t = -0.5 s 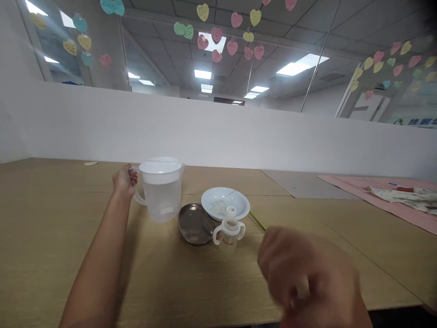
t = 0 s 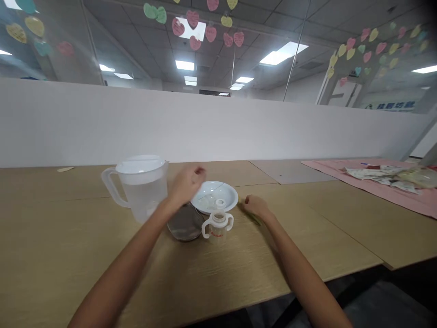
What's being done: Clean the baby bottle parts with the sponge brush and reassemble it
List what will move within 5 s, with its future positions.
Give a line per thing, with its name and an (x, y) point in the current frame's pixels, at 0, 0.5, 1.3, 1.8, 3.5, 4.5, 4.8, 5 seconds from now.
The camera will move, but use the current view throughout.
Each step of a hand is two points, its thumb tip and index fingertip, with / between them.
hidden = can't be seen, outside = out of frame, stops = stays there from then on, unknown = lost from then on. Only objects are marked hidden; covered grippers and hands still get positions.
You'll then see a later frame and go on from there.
yellow sponge brush: (251, 215) (242, 189) (224, 182) (219, 183) (224, 185) (227, 189) stops
clear bottle cap: (205, 202) (205, 202) (205, 202) (205, 202) (205, 202) (204, 181) (218, 189) (216, 186)
weighted bottle straw: hidden hidden (211, 183) (205, 177) hidden (180, 229) stops
left hand: (199, 177)/(200, 175) (220, 206)/(214, 206) (214, 183)/(203, 164) (205, 170)/(197, 161) unknown
right hand: (242, 205)/(246, 207) (247, 196)/(246, 197) (235, 194)/(232, 187) (233, 196)/(227, 188) (238, 195)/(234, 192) (234, 196)/(242, 204) (237, 195)/(244, 204) (233, 193)/(241, 204)

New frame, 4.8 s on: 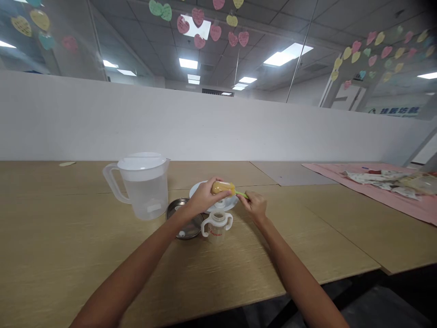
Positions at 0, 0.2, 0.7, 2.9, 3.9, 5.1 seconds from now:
clear bottle cap: (218, 188) (217, 186) (214, 188) (183, 203) (185, 205) hidden
clear silicone nipple: hidden hidden hidden (206, 200) (206, 200) (204, 185)
left hand: (229, 192)/(225, 186) (225, 194)/(222, 183) (221, 198)/(227, 185) (185, 208)/(187, 199) (188, 210)/(188, 203) (206, 199)/(208, 202)

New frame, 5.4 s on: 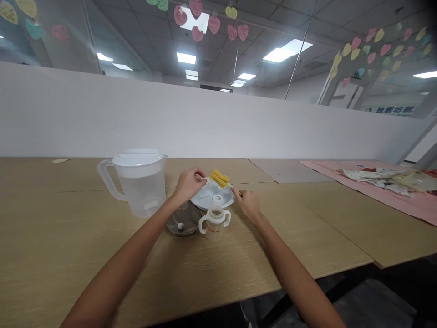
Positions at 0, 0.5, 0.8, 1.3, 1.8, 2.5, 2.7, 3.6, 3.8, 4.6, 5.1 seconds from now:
yellow sponge brush: (225, 181) (227, 180) (227, 180) (227, 179) (228, 180) (235, 177) (227, 182) (230, 181) (229, 182) (241, 174) (246, 199)
white screw collar ring: (217, 199) (217, 199) (217, 199) (217, 199) (213, 197) (216, 170) (211, 167) (191, 211) (187, 214) stops
clear silicone nipple: (201, 178) (193, 177) (185, 211) (185, 215) (185, 215) (185, 215) (185, 215) hidden hidden hidden hidden
left hand: (205, 181)/(204, 179) (192, 180)/(194, 175) (184, 209)/(189, 203) (208, 194)/(212, 194) (219, 202)/(216, 204) (213, 171)/(213, 164) (210, 169)/(209, 162) (186, 209)/(190, 207) (185, 207)/(188, 210) (185, 210)/(189, 209) (226, 223)/(222, 207)
right hand: (232, 189)/(239, 202) (235, 188)/(241, 200) (235, 188)/(241, 200) (235, 187)/(241, 200) (235, 188)/(241, 200) (241, 185)/(245, 197) (237, 188)/(242, 198) (236, 189)/(242, 201) (236, 189)/(242, 201) (247, 184)/(250, 193) (253, 203)/(256, 209)

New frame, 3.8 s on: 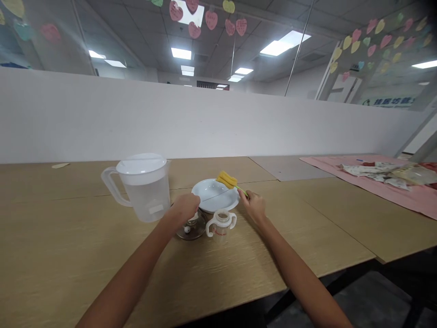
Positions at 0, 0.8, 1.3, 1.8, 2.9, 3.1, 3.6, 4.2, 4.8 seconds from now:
baby bottle with white handles: (221, 225) (221, 225) (222, 221) (216, 214) (191, 213) (190, 213) (189, 215) stops
yellow sponge brush: (232, 183) (244, 175) (249, 198) (266, 205) (223, 225) (221, 231) (220, 231) (239, 229) (252, 226)
white screw collar ring: (193, 217) (192, 220) (187, 221) (182, 222) stops
left hand: (191, 210)/(194, 213) (191, 214)/(194, 212) (233, 226)/(227, 210) (222, 214)/(219, 200) (201, 211)/(196, 199) stops
right hand: (240, 190)/(246, 201) (251, 185)/(253, 193) (257, 203)/(260, 208) (275, 206)/(282, 214) (235, 234)/(236, 243) (235, 242)/(238, 252) (235, 244)/(233, 251) (255, 247)/(250, 245) (270, 257)/(262, 240)

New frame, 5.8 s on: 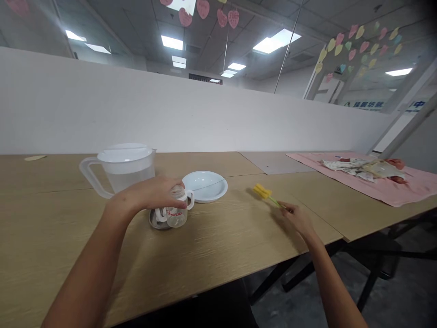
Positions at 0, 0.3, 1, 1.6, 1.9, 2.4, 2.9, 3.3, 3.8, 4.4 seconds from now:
baby bottle with white handles: (175, 206) (175, 207) (188, 202) (180, 173) (188, 176) (182, 170) (215, 197) (210, 196) (212, 195) (208, 218)
yellow sponge brush: (268, 196) (254, 210) (219, 171) (208, 172) (214, 177) (225, 174) (238, 186) (246, 198) (339, 281) (237, 203)
left hand: (187, 206)/(186, 196) (188, 206)/(188, 196) (195, 207)/(199, 196) (192, 180)/(191, 163) (199, 183)/(203, 169) (190, 175)/(199, 173) (226, 199)/(218, 175) (221, 198)/(216, 176) (224, 199)/(222, 178) (214, 224)/(221, 203)
right hand: (281, 211)/(276, 205) (276, 214)/(267, 211) (234, 185)/(227, 181) (230, 183)/(222, 184) (232, 185)/(231, 186) (242, 184)/(243, 187) (250, 194)/(248, 193) (260, 200)/(254, 198) (356, 268)/(336, 258) (252, 202)/(243, 200)

